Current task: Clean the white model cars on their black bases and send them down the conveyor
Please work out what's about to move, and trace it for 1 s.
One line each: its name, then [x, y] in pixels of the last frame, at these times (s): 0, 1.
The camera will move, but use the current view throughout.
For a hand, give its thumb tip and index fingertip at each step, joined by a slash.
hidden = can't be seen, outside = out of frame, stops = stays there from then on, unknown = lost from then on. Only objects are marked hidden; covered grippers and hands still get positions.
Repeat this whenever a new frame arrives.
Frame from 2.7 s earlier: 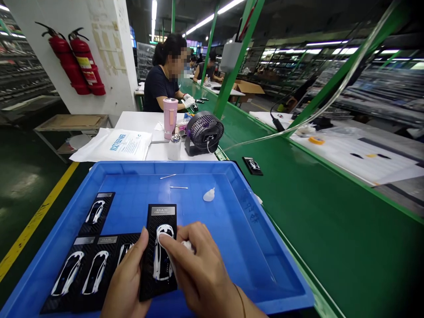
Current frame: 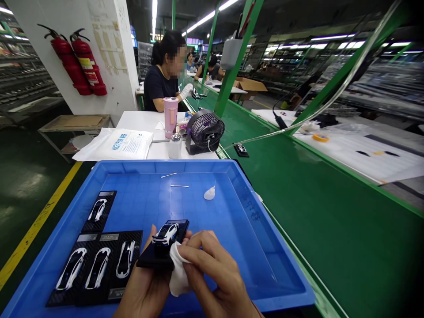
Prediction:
white cleaning cloth: [178, 269] [187, 252]
left hand: [158, 233]/[182, 229] [155, 230]/[162, 225]
right hand: [189, 263]/[179, 252] [198, 244]/[187, 230]

